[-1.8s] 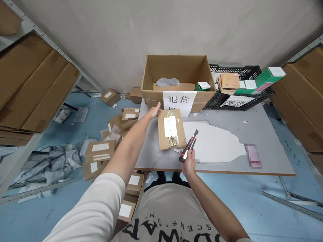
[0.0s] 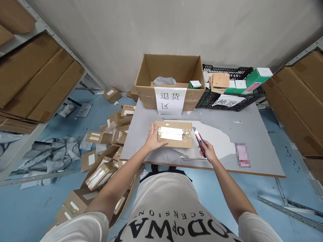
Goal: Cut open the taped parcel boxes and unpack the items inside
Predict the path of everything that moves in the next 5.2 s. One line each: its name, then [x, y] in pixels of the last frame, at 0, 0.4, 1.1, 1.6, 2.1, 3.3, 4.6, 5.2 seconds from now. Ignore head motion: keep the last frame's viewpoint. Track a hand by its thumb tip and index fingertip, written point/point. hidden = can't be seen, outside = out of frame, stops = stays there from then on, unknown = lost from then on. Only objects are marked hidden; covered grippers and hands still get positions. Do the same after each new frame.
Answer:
red and black utility knife: [199, 142] [199, 143] [199, 135] [198, 135] [197, 137] [198, 148] [198, 142] [192, 148]
right hand: [202, 143]/[200, 141] [202, 144]/[199, 140] [203, 141]/[199, 138] [203, 141]/[199, 140] [203, 143]/[201, 145] [204, 151]/[208, 155] [199, 147]/[205, 143] [200, 136]/[208, 129]

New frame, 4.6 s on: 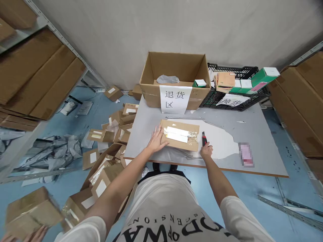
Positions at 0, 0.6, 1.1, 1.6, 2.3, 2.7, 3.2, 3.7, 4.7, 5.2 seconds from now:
small taped cardboard parcel: [180, 135] [178, 134] [178, 134] [178, 135] [179, 134] [177, 135] [176, 141] [176, 138] [177, 138] [177, 135]
red and black utility knife: [204, 141] [197, 153] stops
left hand: [168, 142]/[164, 127] [170, 149]/[170, 135] [172, 157]/[173, 141] [171, 161]/[172, 143] [167, 137]/[169, 128] [164, 126]/[166, 123] [163, 129]/[167, 123] [163, 133]/[168, 128] [165, 142]/[171, 132] [154, 129]/[151, 125]
right hand: [203, 146]/[209, 142] [205, 135]/[212, 128] [182, 135]/[181, 125] [187, 116]/[188, 114] [189, 120]/[189, 112] [180, 147]/[179, 134] [179, 160]/[174, 158] [182, 150]/[178, 146] [197, 141]/[200, 142] [201, 142]/[200, 140]

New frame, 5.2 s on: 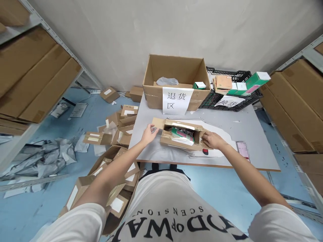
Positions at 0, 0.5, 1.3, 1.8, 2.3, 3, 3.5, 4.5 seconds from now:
small taped cardboard parcel: [181, 135] [182, 135] [182, 134] [178, 131] [172, 129] stops
green and white product box: [182, 135] [179, 134] [174, 132] [177, 132] [176, 129] [173, 136] [180, 138] [223, 107]
left hand: [158, 130]/[155, 125] [166, 145]/[167, 133] [162, 144]/[164, 137] [161, 141]/[161, 136] [155, 140]/[154, 135] [162, 123]/[163, 119] [160, 121]/[159, 123] [160, 137]/[160, 136]
right hand: [204, 141]/[203, 139] [183, 139]/[178, 136] [176, 139]/[170, 133] [179, 135]/[176, 128] [178, 128]/[177, 118] [177, 133]/[174, 124] [180, 132]/[179, 123] [216, 108]/[227, 97]

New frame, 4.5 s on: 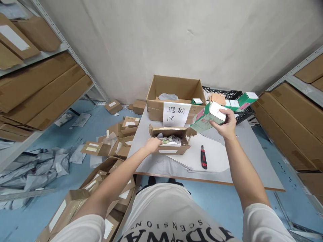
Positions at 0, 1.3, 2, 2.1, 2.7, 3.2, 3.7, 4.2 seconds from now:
small taped cardboard parcel: [170, 141] [156, 135] stops
green and white product box: [208, 118] [190, 149] [190, 148] [190, 149] stops
left hand: [159, 147]/[160, 146] [170, 159]/[171, 150] [190, 155]/[187, 144] stops
right hand: [210, 121]/[218, 112] [190, 154]/[192, 148] [192, 147]/[193, 143] [190, 148]/[191, 143] [188, 147]/[189, 143] [189, 147]/[188, 143] [201, 147]/[199, 141] [189, 151]/[191, 145]

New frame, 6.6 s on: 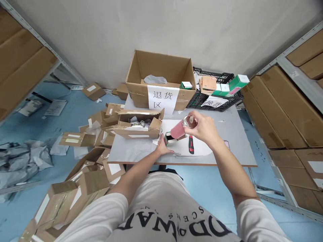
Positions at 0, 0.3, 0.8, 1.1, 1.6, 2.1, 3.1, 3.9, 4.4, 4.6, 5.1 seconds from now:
green and white product box: [168, 138] [179, 138] [179, 138] [179, 138] [179, 138] [179, 138] hidden [167, 140] stops
pink thermos bottle: [182, 128] [182, 125] [178, 136] [178, 138] [179, 137] [176, 140] [176, 132] [173, 135] [171, 137] [171, 138] [170, 139]
left hand: [173, 153]/[164, 134] [182, 147]/[172, 125] [179, 142]/[179, 134] [177, 144]/[180, 139] [177, 145]/[177, 135] [170, 149]/[179, 143] [178, 144]/[173, 126] [172, 148]/[167, 131] [171, 146]/[169, 134] stops
right hand: [187, 127]/[188, 120] [187, 119]/[190, 115] [194, 117]/[187, 114] [189, 125]/[184, 117] [188, 122]/[185, 118] [190, 122]/[184, 117] [183, 133]/[183, 119] [179, 136]/[179, 129] [171, 142]/[172, 134] [172, 142]/[171, 134] [172, 146]/[168, 137]

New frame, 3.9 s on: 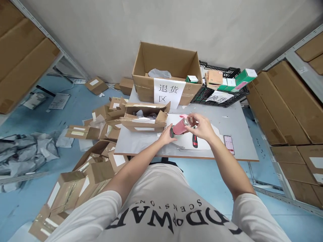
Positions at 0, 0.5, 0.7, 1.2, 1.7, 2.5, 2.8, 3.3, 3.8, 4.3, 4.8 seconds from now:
green and white product box: [173, 132] [173, 132] [173, 132] [174, 132] [174, 131] [177, 131] [174, 132] [175, 132] [176, 131] [180, 128] [242, 60]
pink thermos bottle: [181, 126] [178, 129] [177, 130] [176, 132] [176, 132] [177, 131] hidden hidden hidden hidden hidden
left hand: [177, 141]/[173, 124] [176, 138]/[175, 127] [176, 138]/[175, 128] [177, 139]/[175, 128] [176, 138]/[175, 128] [176, 140]/[174, 126] [175, 138]/[174, 125] [174, 138]/[174, 125] [171, 140]/[172, 127] [168, 142]/[168, 134] [159, 143]/[158, 140]
right hand: [187, 127]/[188, 120] [179, 133]/[179, 126] [178, 134]/[178, 126] [178, 138]/[174, 129] [175, 138]/[172, 127] [188, 132]/[189, 123] [175, 135]/[174, 125] [171, 136]/[175, 128] [173, 133]/[175, 129] [180, 127]/[181, 123] [247, 57]/[255, 50]

